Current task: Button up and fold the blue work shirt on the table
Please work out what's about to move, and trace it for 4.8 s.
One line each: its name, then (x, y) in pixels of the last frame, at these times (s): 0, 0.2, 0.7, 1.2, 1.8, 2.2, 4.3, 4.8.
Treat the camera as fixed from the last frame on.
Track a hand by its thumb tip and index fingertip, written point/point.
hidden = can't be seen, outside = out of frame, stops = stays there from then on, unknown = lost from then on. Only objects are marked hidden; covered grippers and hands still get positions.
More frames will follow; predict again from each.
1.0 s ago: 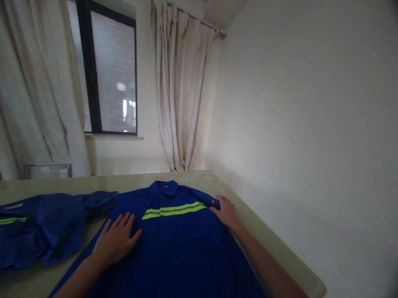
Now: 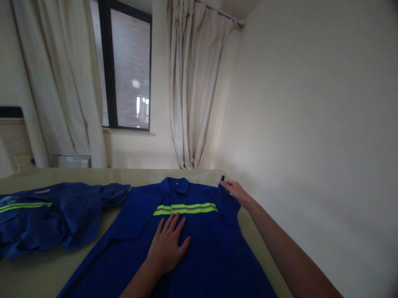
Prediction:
blue work shirt with reflective stripes: (180, 238) (175, 240) (174, 236) (175, 235) (175, 236) (173, 232) (182, 262) (176, 219)
right hand: (217, 181)/(217, 185) (202, 192)/(202, 191) (200, 200)/(205, 192) (205, 190)/(213, 189) (211, 188)/(212, 187) (202, 200)/(206, 193) (311, 281)/(294, 268) (221, 197)/(223, 187)

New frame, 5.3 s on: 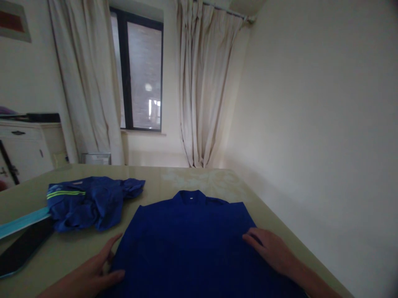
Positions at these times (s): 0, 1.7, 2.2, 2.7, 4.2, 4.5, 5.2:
blue work shirt with reflective stripes: (190, 244) (192, 231) (188, 228) (185, 229) (192, 218) (197, 217) (207, 228)
right hand: (243, 233)/(242, 233) (190, 222)/(194, 205) (186, 226)/(189, 209) (180, 234)/(187, 213) (185, 206)/(177, 204) (200, 203)/(189, 198) (208, 208)/(207, 194)

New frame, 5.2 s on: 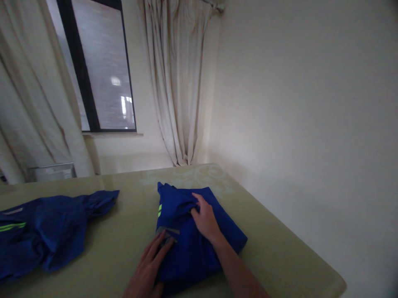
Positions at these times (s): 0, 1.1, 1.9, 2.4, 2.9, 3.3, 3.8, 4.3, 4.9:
blue work shirt with reflective stripes: (194, 230) (175, 238) (177, 241) (178, 240) (180, 241) (183, 237) (201, 229) (220, 196) (223, 187)
blue work shirt with reflective stripes and chest lettering: (40, 232) (40, 232) (40, 232) (40, 232) (40, 232) (40, 232) (40, 232) (40, 232) (180, 237)
left hand: (149, 277)/(172, 239) (123, 255)/(137, 226) (127, 255)/(152, 227) (153, 268)/(179, 249) (191, 280)/(202, 266) (169, 259)/(175, 246) (173, 261)/(178, 244) (79, 241)/(59, 235) (173, 263)/(181, 246)
right hand: (194, 209)/(191, 194) (199, 210)/(199, 204) (197, 209)/(199, 199) (202, 205)/(200, 200) (204, 207)/(204, 200) (191, 213)/(193, 199) (182, 228)/(182, 213) (203, 204)/(202, 192) (198, 202)/(197, 196)

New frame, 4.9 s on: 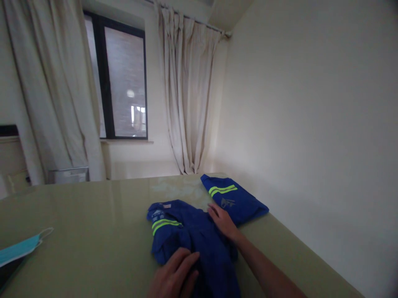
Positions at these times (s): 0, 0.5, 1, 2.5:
blue work shirt with reflective stripes and chest lettering: (196, 244) (191, 258) (180, 250) (194, 233)
left hand: (191, 270)/(197, 254) (153, 240)/(157, 228) (80, 259)/(107, 227) (157, 181)/(149, 171)
right hand: (210, 211)/(209, 205) (222, 228)/(217, 227) (269, 183)/(264, 182) (222, 163)/(219, 163)

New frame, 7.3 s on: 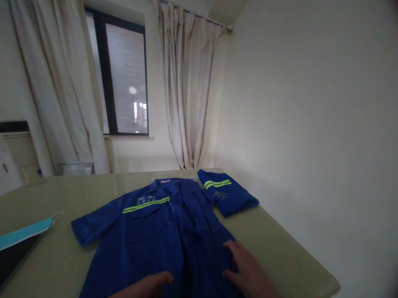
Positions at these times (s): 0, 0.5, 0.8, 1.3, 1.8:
right hand: (230, 277)/(221, 249) (239, 260)/(226, 236) (199, 265)/(179, 246) (206, 277)/(201, 251) (211, 275)/(215, 277)

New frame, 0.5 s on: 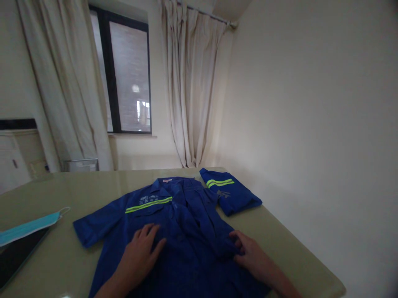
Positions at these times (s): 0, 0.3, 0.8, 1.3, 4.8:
blue work shirt with reflective stripes and chest lettering: (177, 236) (174, 230) (167, 234) (166, 235) (167, 224)
left hand: (167, 243)/(164, 234) (155, 229)/(154, 214) (156, 218)/(157, 214) (174, 226)/(178, 223) (175, 223)/(180, 215)
right hand: (241, 260)/(228, 236) (200, 263)/(181, 244) (207, 276)/(202, 250) (213, 274)/(217, 276) (191, 171)/(193, 169)

